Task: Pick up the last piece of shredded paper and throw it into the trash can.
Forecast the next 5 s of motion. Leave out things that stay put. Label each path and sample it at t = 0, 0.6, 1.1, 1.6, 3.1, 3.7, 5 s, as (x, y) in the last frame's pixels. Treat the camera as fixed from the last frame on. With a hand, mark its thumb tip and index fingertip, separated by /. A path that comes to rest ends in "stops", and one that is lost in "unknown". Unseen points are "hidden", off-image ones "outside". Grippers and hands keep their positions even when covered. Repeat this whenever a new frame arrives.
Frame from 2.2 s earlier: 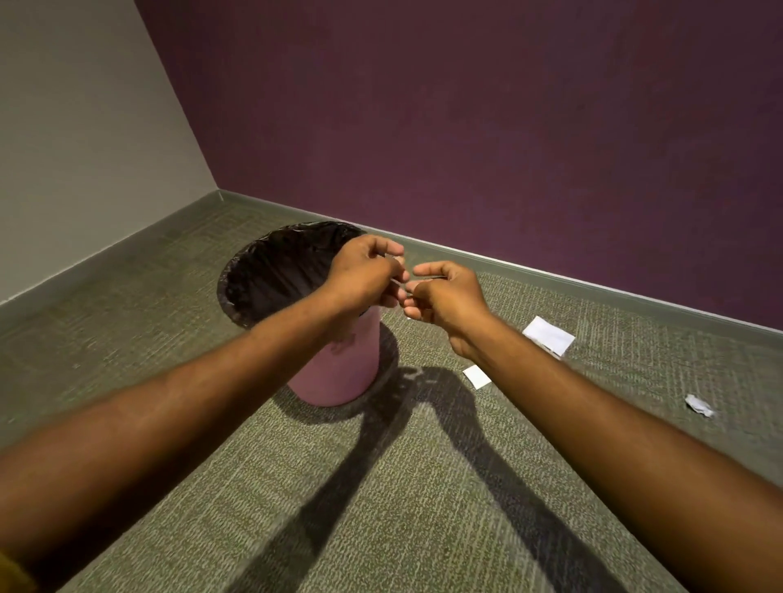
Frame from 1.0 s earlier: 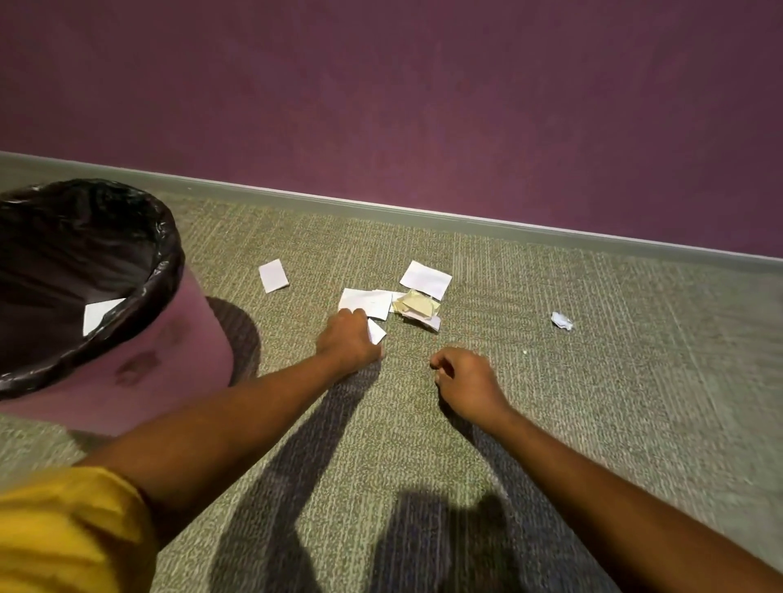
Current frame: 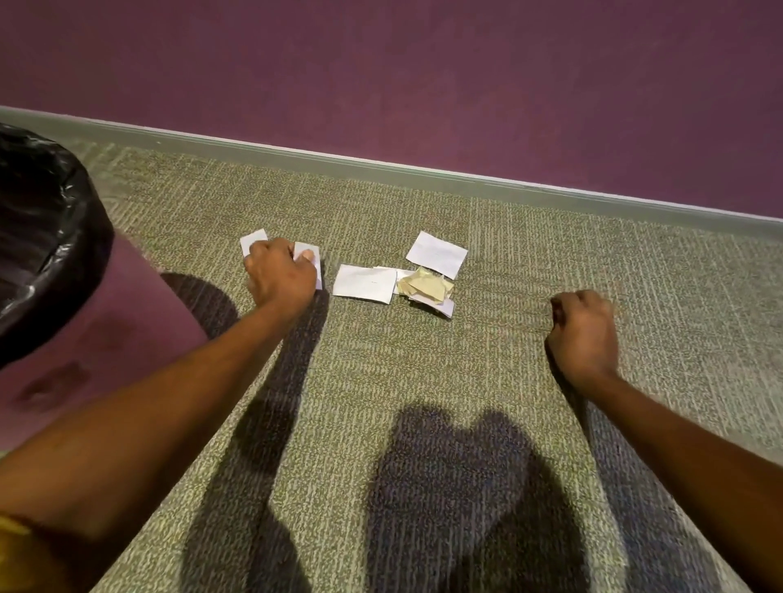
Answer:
folded white paper slip: (310, 264) (298, 261) (296, 265) stops
small white paper slip: (252, 241) hidden hidden hidden outside hidden hidden
wide white paper piece: (437, 254) (433, 252) (443, 247) (471, 300) outside hidden hidden
rectangular white paper piece: (365, 282) (365, 282) (365, 282) (365, 282) hidden hidden (380, 282)
left hand: (304, 252)/(291, 256) (290, 255)/(280, 252) (284, 265)/(281, 254) (270, 290)/(276, 284) outside outside (375, 313)/(367, 272)
right hand: (569, 330)/(562, 306) (462, 251)/(469, 246) (455, 252)/(463, 256) (490, 303)/(495, 311) outside outside (438, 285)/(440, 277)

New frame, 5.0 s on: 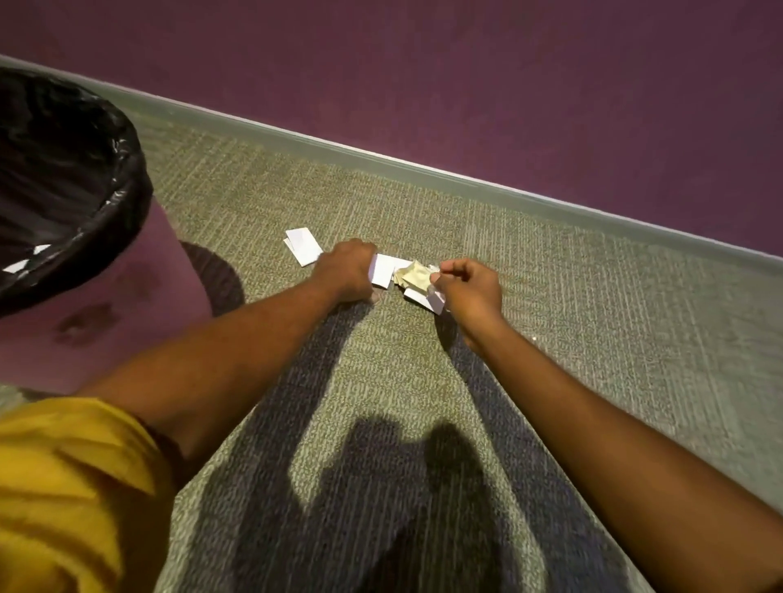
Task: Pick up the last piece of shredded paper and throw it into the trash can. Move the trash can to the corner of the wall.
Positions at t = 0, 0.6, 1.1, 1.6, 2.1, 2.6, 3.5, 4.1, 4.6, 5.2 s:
folded white paper slip: (303, 246) (303, 246) (303, 246) (303, 246) (315, 256) (326, 266) hidden hidden hidden hidden
rectangular white paper piece: (382, 270) (378, 248) (405, 270) (390, 257) (331, 243) (326, 236) outside hidden hidden hidden
narrow white paper piece: (400, 264) (400, 264) (406, 283) hidden hidden hidden hidden hidden hidden hidden
bunch of yellowish and white paper scraps: (417, 280) (423, 279) (458, 274) (437, 273) (431, 273) (426, 262) outside outside stops
left hand: (374, 298)/(369, 260) (365, 251)/(361, 250) (392, 281)/(392, 258) (377, 262)/(376, 247) (317, 256)/(307, 235) (321, 250)/(314, 241) outside outside outside outside
right hand: (436, 277)/(439, 270) (416, 282)/(431, 261) (466, 271)/(475, 257) (420, 283)/(441, 258) (418, 283)/(429, 265) (409, 274)/(425, 252) outside outside outside outside

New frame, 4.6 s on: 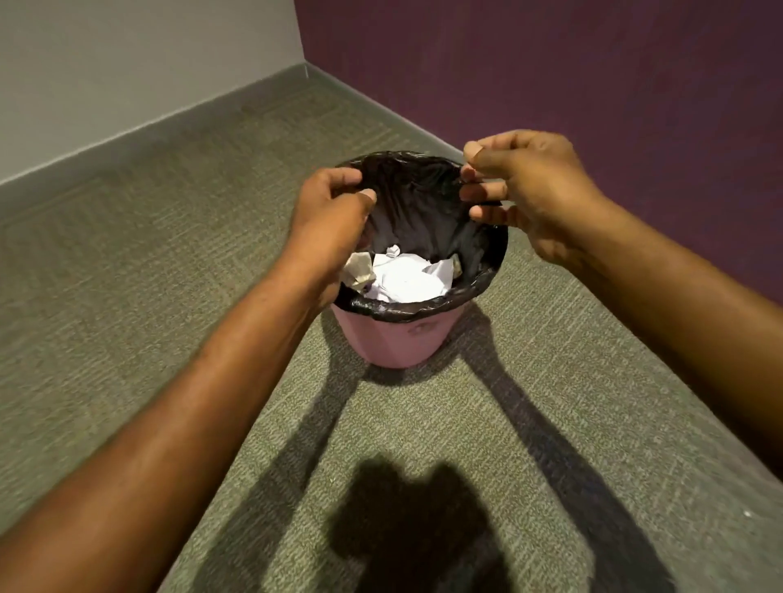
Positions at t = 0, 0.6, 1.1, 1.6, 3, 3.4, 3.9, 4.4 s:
pink trash can with black liner: (407, 260) (407, 260) (404, 280) (414, 311) (297, 60) (295, 67) (299, 77) (295, 67)
left hand: (367, 198)/(362, 178) (352, 196)/(348, 167) (345, 234)/(329, 255) (339, 277)/(330, 315) outside outside/(235, 1) (253, 7)/(241, 17) outside
right hand: (468, 153)/(469, 159) (471, 190)/(479, 190) (459, 211)/(473, 229) (451, 243)/(450, 236) outside (310, 4)/outside (305, 17)/(314, 25) (305, 8)/(310, 19)

